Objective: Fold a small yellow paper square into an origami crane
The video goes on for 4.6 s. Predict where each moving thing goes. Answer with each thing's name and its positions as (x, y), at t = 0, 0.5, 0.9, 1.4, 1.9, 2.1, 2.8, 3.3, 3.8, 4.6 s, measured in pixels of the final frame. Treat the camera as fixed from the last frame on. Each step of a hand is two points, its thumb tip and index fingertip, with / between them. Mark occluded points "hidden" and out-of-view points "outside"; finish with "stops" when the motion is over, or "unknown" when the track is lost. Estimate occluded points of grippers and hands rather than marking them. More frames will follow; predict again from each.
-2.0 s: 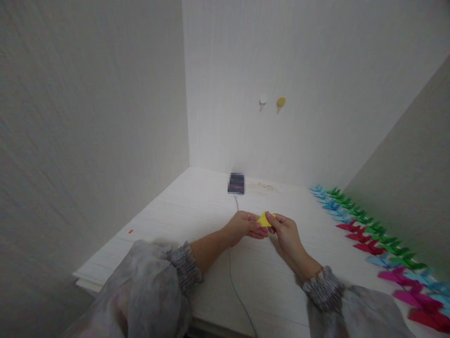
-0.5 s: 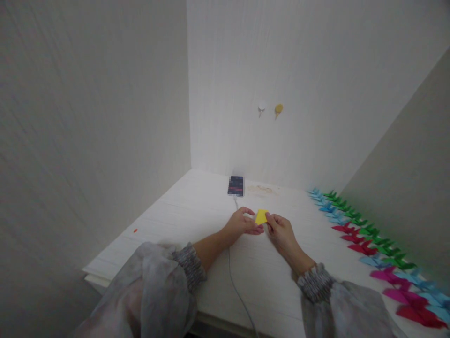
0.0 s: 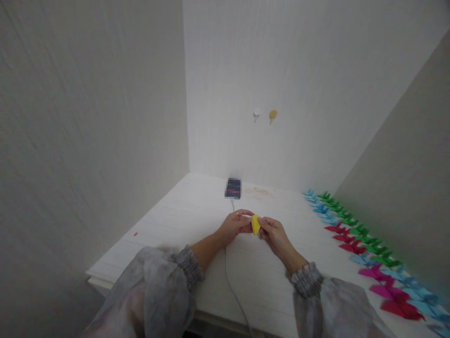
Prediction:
right hand: (260, 219)/(260, 228) (258, 218)/(257, 223) (252, 224)/(252, 220) (258, 224)/(257, 223) (256, 226)/(256, 224) (256, 225)/(256, 221) (261, 219)/(259, 219) (264, 217)/(259, 220) (257, 221)/(257, 230) (255, 227)/(256, 234)

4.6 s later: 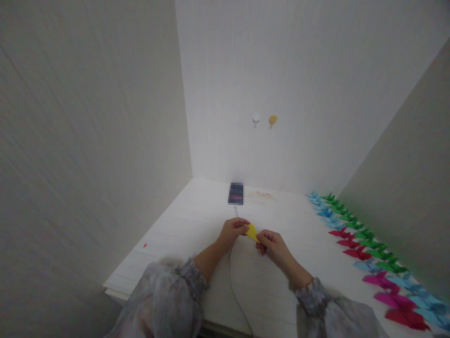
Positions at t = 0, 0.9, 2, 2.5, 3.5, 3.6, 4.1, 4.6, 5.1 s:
left hand: (250, 228)/(249, 224) (252, 226)/(253, 230) (253, 233)/(250, 228) (253, 230)/(250, 223) (247, 220)/(247, 225) (246, 219)/(247, 224) (244, 216)/(246, 223) (248, 224)/(243, 216) (252, 230)/(245, 222)
right hand: (257, 234)/(258, 241) (258, 241)/(257, 234) (258, 231)/(257, 233) (257, 231)/(265, 227) (252, 237)/(253, 236) (253, 237)/(253, 236) (260, 232)/(258, 232) (255, 243)/(249, 235) (258, 242)/(254, 231)

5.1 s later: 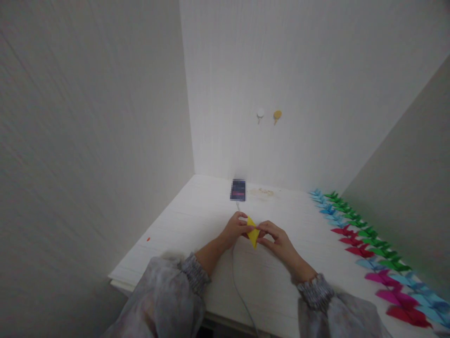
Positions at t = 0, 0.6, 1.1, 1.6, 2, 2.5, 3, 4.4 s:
left hand: (254, 227)/(247, 218) (258, 237)/(257, 227) (259, 237)/(256, 229) (255, 227)/(252, 223) (255, 228)/(252, 224) (257, 232)/(251, 224) (256, 227)/(255, 224) (253, 223)/(246, 215)
right hand: (259, 239)/(255, 228) (261, 231)/(261, 232) (258, 229)/(262, 233) (259, 231)/(260, 225) (261, 228)/(258, 225) (260, 227)/(256, 228) (261, 228)/(258, 228) (254, 233)/(257, 235)

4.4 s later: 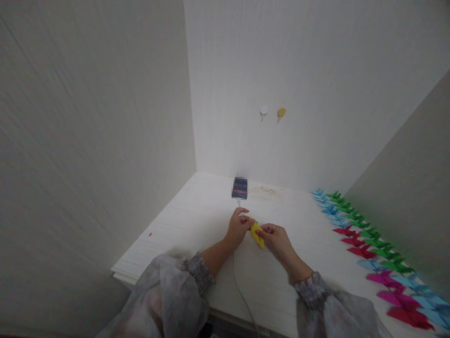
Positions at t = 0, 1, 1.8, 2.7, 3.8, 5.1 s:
folded yellow origami paper: (257, 235) (260, 235) (261, 230) (261, 226) stops
left hand: (256, 221)/(249, 214) (261, 237)/(259, 227) (260, 236)/(261, 227) (260, 233)/(259, 230) (260, 232)/(256, 229) (259, 230)/(254, 225)
right hand: (256, 232)/(259, 233) (263, 235)/(267, 229) (266, 237)/(263, 230) (266, 232)/(264, 233) (265, 230)/(265, 233) (265, 228)/(269, 226)

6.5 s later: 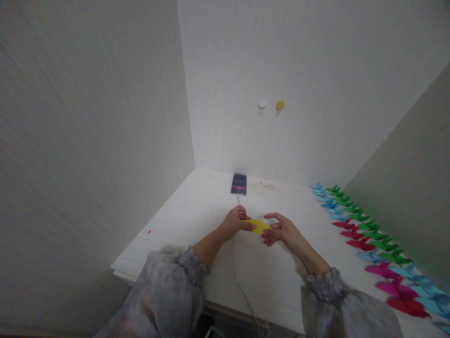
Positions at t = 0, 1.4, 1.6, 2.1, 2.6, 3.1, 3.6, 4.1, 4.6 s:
left hand: (255, 227)/(245, 215) (257, 228)/(251, 214) (257, 227)/(252, 214) (258, 228)/(249, 211) (255, 221)/(253, 213) (258, 224)/(253, 218) (258, 224)/(258, 222) stops
right hand: (265, 231)/(265, 218) (261, 227)/(263, 234) (258, 228)/(261, 234) (261, 224)/(263, 227) (262, 227)/(261, 221) (261, 231)/(260, 230) (262, 226)/(260, 228) (263, 223)/(262, 226) (263, 225)/(263, 225)

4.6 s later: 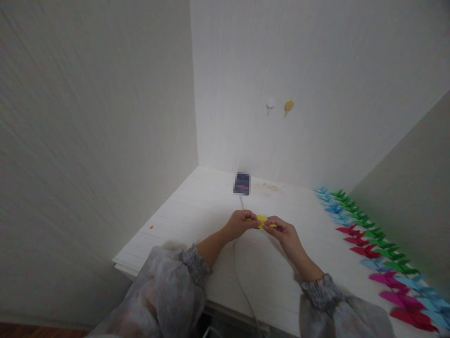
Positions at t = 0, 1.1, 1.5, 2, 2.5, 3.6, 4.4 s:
left hand: (260, 224)/(258, 223) (260, 225)/(255, 221) (260, 222)/(255, 215) stops
right hand: (266, 227)/(266, 226) (264, 226)/(266, 227) (262, 227)/(265, 229) (261, 227)/(264, 227) (263, 224)/(267, 215) (269, 224)/(265, 222) (267, 224)/(264, 220)

